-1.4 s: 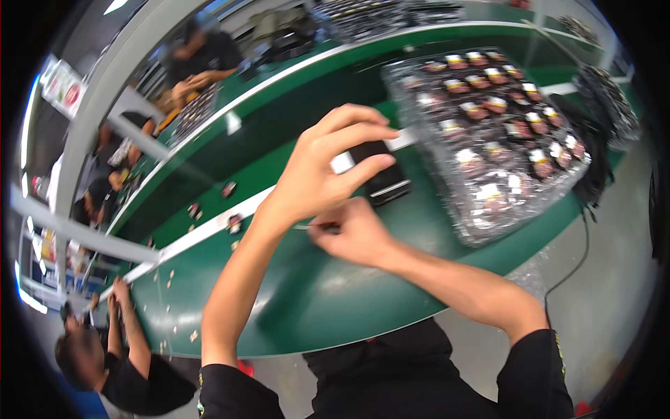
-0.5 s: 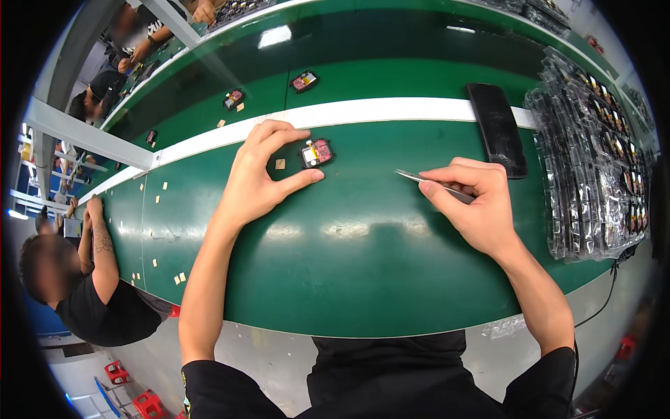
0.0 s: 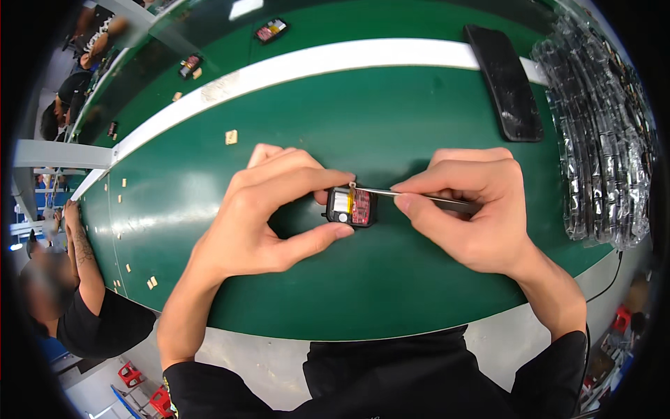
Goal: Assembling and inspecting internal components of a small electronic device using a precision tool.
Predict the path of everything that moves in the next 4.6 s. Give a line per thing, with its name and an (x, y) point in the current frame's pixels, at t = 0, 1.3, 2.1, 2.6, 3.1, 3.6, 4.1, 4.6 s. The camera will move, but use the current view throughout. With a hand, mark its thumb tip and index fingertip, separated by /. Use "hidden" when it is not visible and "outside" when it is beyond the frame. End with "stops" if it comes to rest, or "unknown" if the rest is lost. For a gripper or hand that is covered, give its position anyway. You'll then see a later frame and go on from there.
metal tweezers: (414, 197) (412, 203) (415, 207) (403, 149) (392, 135) (397, 154) (410, 165) (425, 166)
open smartwatch case with red circuit board: (351, 206) (344, 211) (342, 213) (341, 209) hidden (643, 161) stops
open smartwatch case with red circuit board: (271, 30) (271, 30) (271, 30) (271, 30) (271, 30) (271, 30) (363, 30) (309, 161)
left hand: (336, 234)/(345, 180) (333, 254)/(330, 183) (325, 244)/(328, 191) (334, 236)/(337, 182) unknown
right hand: (411, 201)/(405, 195) (408, 207)/(395, 195) (409, 203)/(398, 197) (397, 150)/(392, 140) (395, 144)/(392, 144) (395, 157)/(386, 145) (402, 170)/(393, 160) (416, 169)/(409, 161)

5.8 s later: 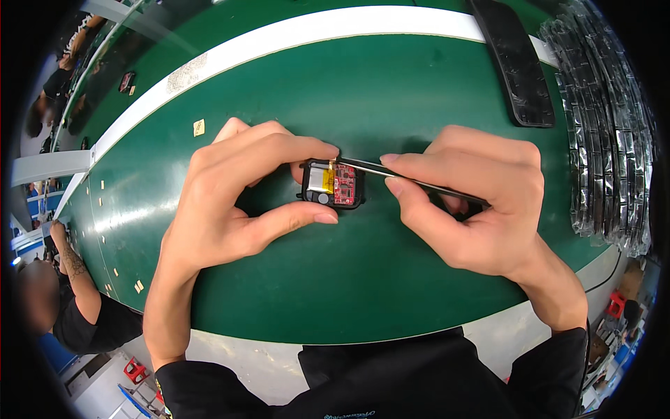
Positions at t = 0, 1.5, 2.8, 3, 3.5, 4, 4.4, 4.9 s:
metal tweezers: (410, 179) (406, 189) (395, 146) (393, 140) (392, 179) (419, 185) (416, 175) (417, 177)
open smartwatch case with red circuit board: (332, 183) (328, 195) (651, 208) stops
open smartwatch case with red circuit board: (202, 23) (202, 23) (202, 23) (245, 12) (351, 9) (326, 149) (338, 185) (335, 185)
left hand: (325, 223)/(325, 153) (317, 231)/(311, 166) unknown
right hand: (409, 181)/(394, 165) (397, 188)/(383, 179) (401, 126)/(392, 106) (398, 148)/(383, 136) (390, 182)/(376, 169) (409, 192)/(401, 185) (413, 179)/(402, 169) (410, 176)/(400, 166)

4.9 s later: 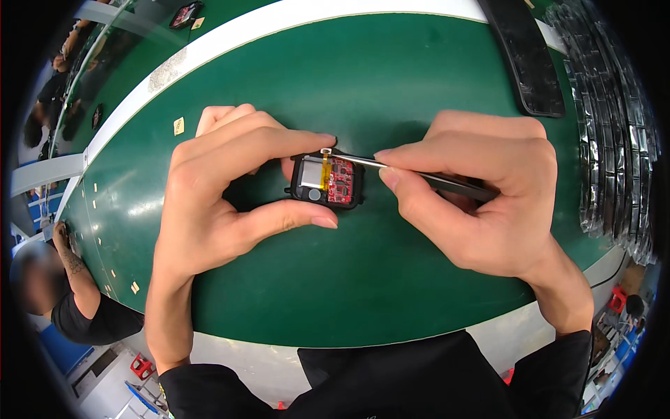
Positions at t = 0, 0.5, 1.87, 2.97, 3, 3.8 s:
metal tweezers: (412, 173) (411, 170) (408, 186) (413, 129) (407, 124) (386, 102)
open smartwatch case with red circuit board: (326, 180) (323, 176) (315, 193) (299, 186) (292, 182) (652, 207)
left hand: (322, 240)/(309, 141) (328, 223)/(315, 139) (311, 250)/(302, 157) (299, 213)/(298, 152) (292, 211)/(288, 152) unknown
right hand: (405, 171)/(393, 160) (398, 170)/(385, 159) (402, 186)/(384, 176) (406, 132)/(397, 118) (403, 127)/(392, 113) (394, 118)/(390, 120)

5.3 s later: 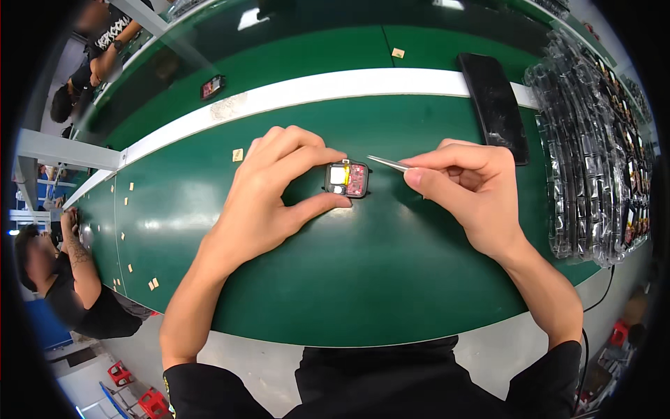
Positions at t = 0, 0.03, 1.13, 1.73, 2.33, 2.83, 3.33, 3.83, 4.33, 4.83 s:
metal tweezers: (410, 170) (410, 169) (411, 198) (398, 200) (411, 204) (412, 204) (409, 207) (406, 210) (405, 209) (408, 179)
open smartwatch case with red circuit board: (347, 179) (347, 178) (353, 200) (348, 202) (346, 208) (347, 210) (346, 213) (346, 215) (346, 209) (341, 210)
left hand: (334, 207)/(337, 155) (334, 206)/(338, 157) (342, 242)/(340, 176) (338, 242)/(335, 178) (338, 252)/(338, 181) (339, 253)/(338, 184) (339, 254)/(337, 193) (337, 251)/(338, 195) (339, 244)/(340, 192) (333, 231)/(344, 190)
right hand: (411, 175)/(404, 165) (411, 176)/(404, 166) (407, 196)/(397, 187) (405, 195)/(392, 184) (410, 204)/(395, 196) (411, 205)/(396, 197) (405, 209)/(393, 200) (402, 212)/(392, 203) (404, 212)/(401, 209) (398, 179)/(392, 169)

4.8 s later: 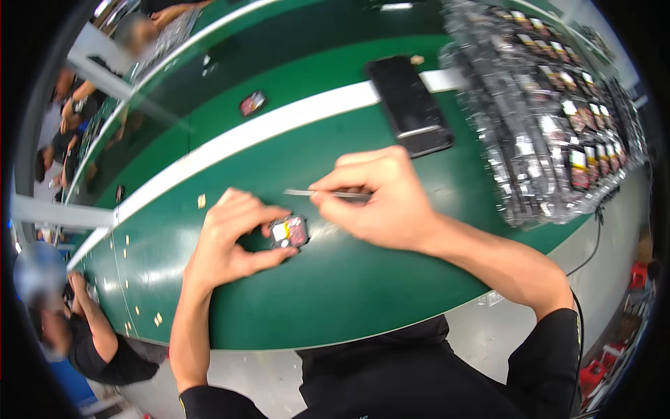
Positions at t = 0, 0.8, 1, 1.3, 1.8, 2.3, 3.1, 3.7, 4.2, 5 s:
metal tweezers: (329, 194) (316, 186) (320, 186) (324, 184) (339, 187) (347, 182) (413, 265) (345, 205) (341, 205) (338, 206)
open smartwatch case with red circuit board: (289, 231) outside (475, 9) stops
open smartwatch case with red circuit board: (252, 103) (252, 103) (252, 103) (252, 103) (272, 121) (277, 179) (309, 213) (303, 218) (300, 215) (292, 221)
left hand: (287, 251)/(285, 215) (455, 4)/outside outside (306, 84)/(298, 68) (280, 132)/(275, 109) (290, 213)/(263, 162) (308, 241)/(300, 192) (301, 250)/(293, 200) (299, 247)/(289, 199) (291, 252)/(283, 202)
right hand: (319, 197)/(313, 189) (312, 192)/(313, 188) (319, 190)/(318, 186) (319, 189)/(315, 181) (328, 192)/(324, 182) (346, 184)/(338, 172) (434, 283)/(423, 238) (345, 205)/(335, 202) (342, 205)/(324, 195) (337, 209)/(324, 202)

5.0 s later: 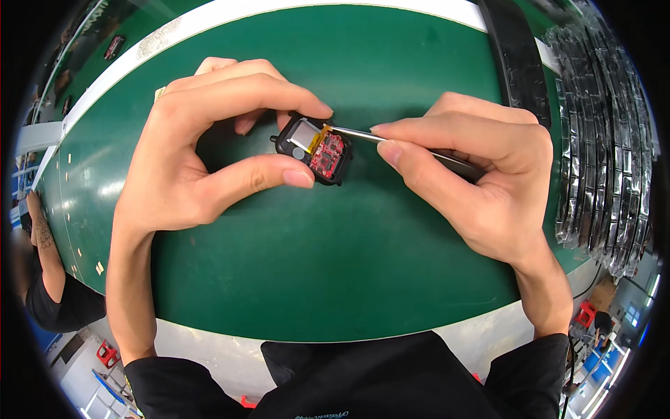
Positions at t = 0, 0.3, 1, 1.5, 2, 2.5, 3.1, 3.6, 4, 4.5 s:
metal tweezers: (406, 148) (403, 152) (421, 129) (412, 100) (395, 90) (406, 102) (428, 82) (431, 107) (414, 161) (400, 166)
open smartwatch case with red circuit board: (313, 149) (314, 153) (317, 148) (290, 148) hidden hidden hidden hidden hidden hidden
open smartwatch case with red circuit board: (114, 47) (114, 47) (114, 47) (114, 47) (114, 47) (176, 64) (258, 97) (296, 114) (315, 149) (314, 163)
left hand: (301, 204)/(303, 114) (303, 201)/(305, 123) (298, 196)/(317, 113) (294, 189)/(293, 120) unknown
right hand: (400, 152)/(386, 135) (397, 156)/(383, 140) (414, 134)/(403, 117) (405, 99)/(395, 84) (393, 94)/(385, 84) (402, 106)/(390, 89) (426, 83)/(413, 78) (420, 110)/(412, 98) (402, 161)/(395, 146) (396, 167)/(382, 154)

